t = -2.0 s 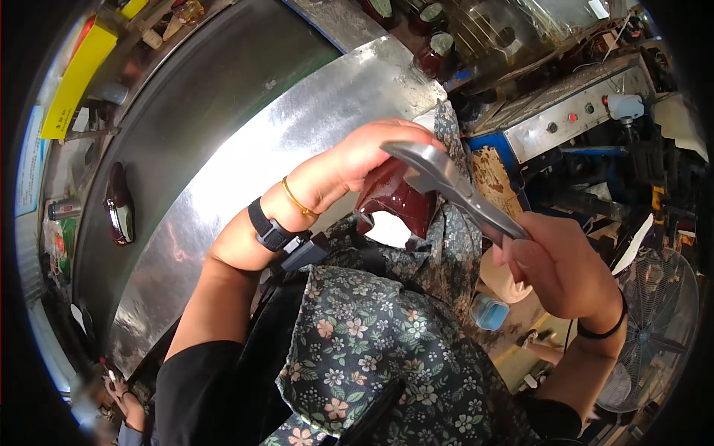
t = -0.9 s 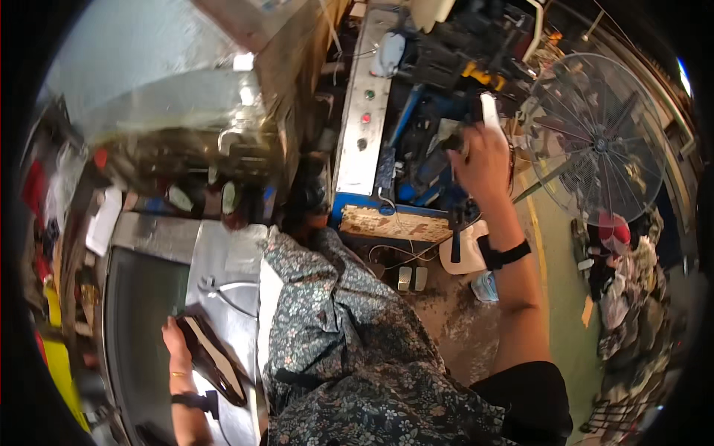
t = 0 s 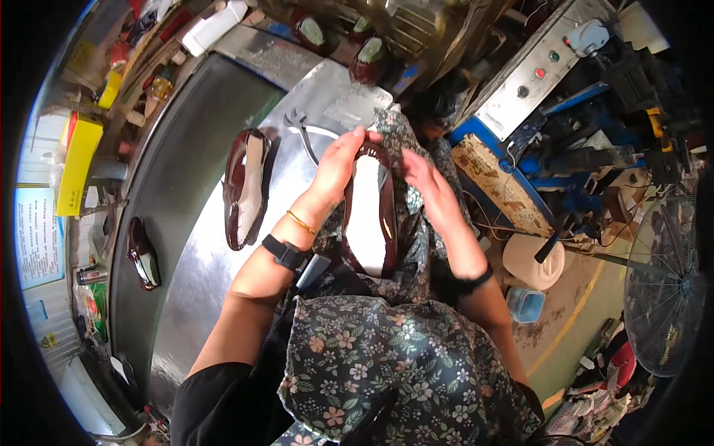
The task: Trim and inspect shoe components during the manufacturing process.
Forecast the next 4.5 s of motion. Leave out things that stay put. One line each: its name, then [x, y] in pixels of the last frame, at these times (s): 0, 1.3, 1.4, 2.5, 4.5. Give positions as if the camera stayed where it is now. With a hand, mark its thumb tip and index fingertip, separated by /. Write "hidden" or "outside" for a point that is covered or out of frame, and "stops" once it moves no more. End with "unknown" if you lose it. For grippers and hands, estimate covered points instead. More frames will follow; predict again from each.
glossy burgundy shoe on last: [245, 186] [245, 186] [245, 186] [245, 186] [669, 171]
glossy burgundy shoe on last: [369, 210] [368, 212] [368, 213] [377, 226] [389, 55]
left hand: [361, 133]/[379, 141] [365, 130]/[381, 138] [365, 129]/[380, 137] [341, 160]/[386, 177] [355, 246]/[367, 218]
right hand: [421, 165]/[405, 152] [366, 162]/[376, 134] [368, 160]/[380, 132] [404, 204]/[397, 175] [618, 192]/[649, 178]

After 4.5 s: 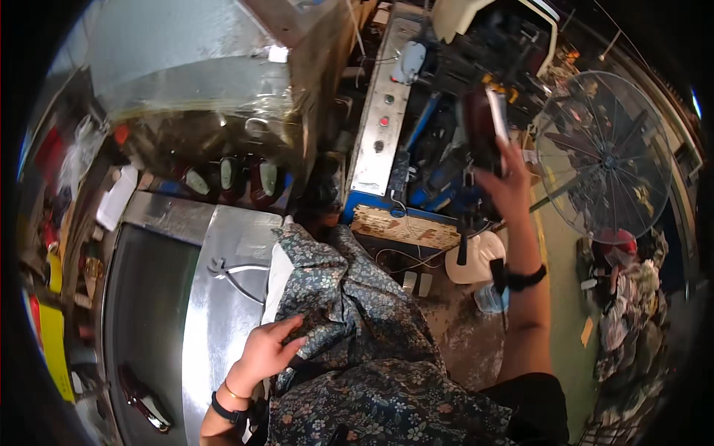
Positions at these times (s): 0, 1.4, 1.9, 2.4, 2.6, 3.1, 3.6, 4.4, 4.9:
glossy burgundy shoe on last: [486, 134] [459, 145] stops
glossy burgundy shoe on last: [145, 399] [145, 399] [142, 386] [136, 359] [138, 349] [254, 338] [247, 324] [262, 321] [285, 315]
left hand: [305, 343]/[301, 319] [252, 322]/[245, 308] [146, 398]/[159, 413] [160, 355]/[150, 347] [225, 356]/[191, 325] [318, 338]/[286, 288] [284, 278]/[305, 280] [286, 285]/[281, 269] [296, 277]/[287, 266]
right hand: [477, 172]/[497, 138] [493, 140]/[497, 121] [448, 195]/[443, 178] [335, 262]/[331, 253] [227, 284]/[217, 233] [315, 329]/[305, 295] [315, 329]/[290, 297] [325, 287]/[320, 291] [309, 291]/[316, 281]

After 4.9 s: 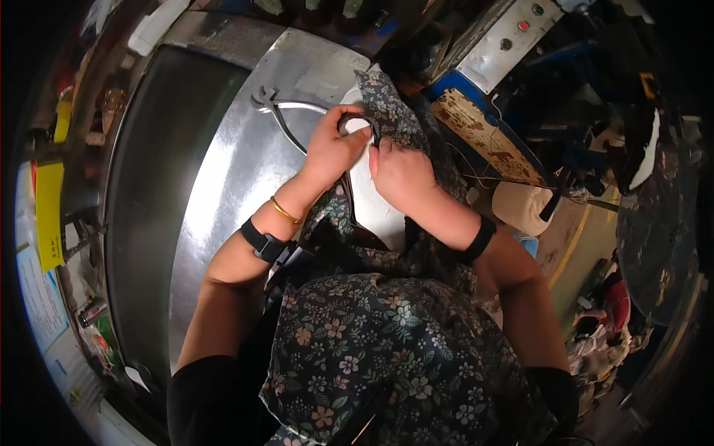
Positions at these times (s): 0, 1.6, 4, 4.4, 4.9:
metal lasting pliers: [283, 113] [283, 113] [348, 193] [307, 206] [307, 209]
glossy burgundy shoe on last: [373, 190] [346, 177] [251, 214] [244, 206] [244, 194]
left hand: [367, 133]/[361, 116] [322, 170]/[331, 162] [304, 223]/[289, 176] [315, 227]/[282, 182] [313, 233]/[281, 182]
right hand: [374, 154]/[386, 147] [366, 156]/[371, 126] [369, 218]/[370, 206] [341, 214]/[343, 198] [339, 215]/[344, 198]

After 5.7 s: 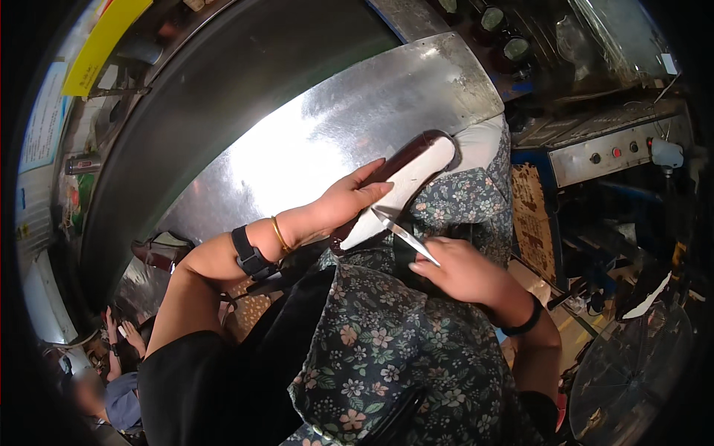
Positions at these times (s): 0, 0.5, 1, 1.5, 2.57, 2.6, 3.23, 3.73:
metal lasting pliers: [402, 234] [382, 211] [546, 202] [509, 242] [480, 216] [482, 218] [492, 208] [491, 106]
glossy burgundy shoe on last: [395, 191] [396, 188] [495, 188] [471, 201] [463, 200] [463, 200] [466, 202] [455, 200]
left hand: [389, 184]/[386, 164] [381, 223]/[384, 159] [427, 246]/[438, 137] [513, 132]/[521, 160] [488, 146]/[494, 162] [488, 146]/[494, 162] [502, 156]/[506, 151] [465, 189]/[481, 135]
right hand: [417, 262]/[432, 255] [392, 228]/[409, 231] [475, 221]/[508, 213] [482, 287]/[478, 258] [460, 244]/[469, 243] [462, 246]/[471, 246] [472, 241]/[474, 238] [482, 124]/[484, 134]

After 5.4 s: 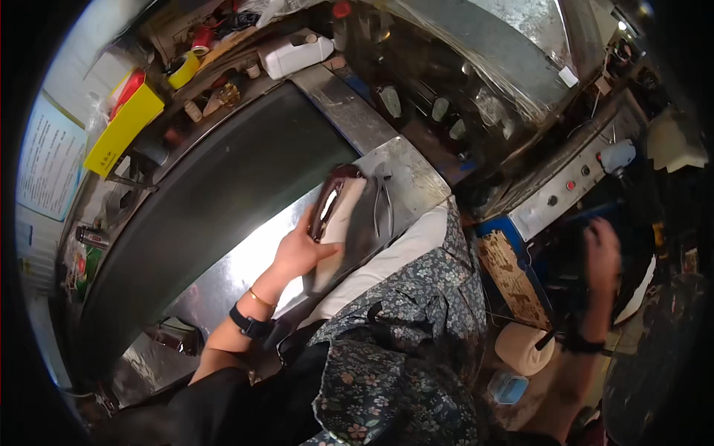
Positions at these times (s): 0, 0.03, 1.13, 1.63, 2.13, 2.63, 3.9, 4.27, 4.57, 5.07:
glossy burgundy shoe on last: [634, 288] [634, 288] [399, 302] [435, 305] [425, 151] [407, 130] stops
glossy burgundy shoe on last: [335, 221] [331, 220] [296, 229] [296, 229] [295, 219] [429, 195] [642, 257] [652, 266] stops
glossy burgundy shoe on last: [175, 336] [175, 336] [175, 336] [175, 336] [175, 336] [175, 336] [175, 336] [175, 336] [183, 331] [194, 309]
left hand: [346, 250]/[333, 213] [337, 252]/[319, 210] [412, 246]/[434, 256] [432, 290]/[436, 265] [300, 261]/[273, 230] [402, 304]/[385, 218] [399, 327]/[412, 314] [312, 268]/[305, 245] [162, 313]/[150, 323] [209, 315]/[200, 314]
right hand: [574, 241]/[585, 222] [607, 256]/[621, 238] [455, 263]/[405, 269] [475, 281]/[452, 266] [445, 154]/[449, 141] [391, 276]/[447, 211] [619, 263]/[637, 256] unknown

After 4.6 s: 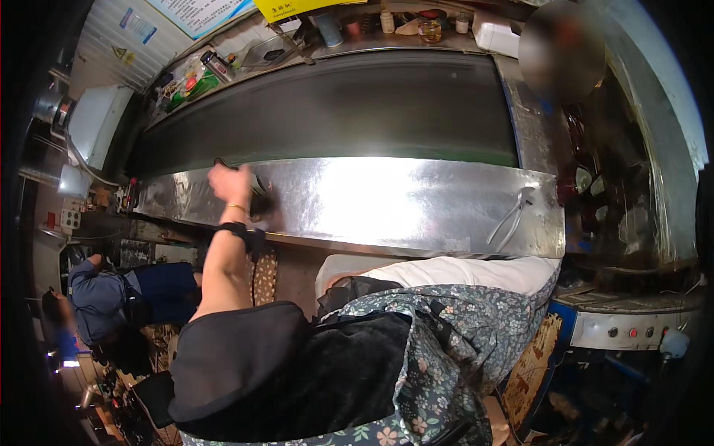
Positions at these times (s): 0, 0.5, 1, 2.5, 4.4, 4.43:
glossy burgundy shoe on last: [252, 194] [282, 184] [521, 315] [506, 321] [539, 305] [541, 309]
left hand: [244, 166]/[224, 166] [290, 198]/[280, 191] [484, 328]/[523, 259] [514, 299]/[528, 277] [479, 325]/[515, 268] [475, 324]/[517, 265]

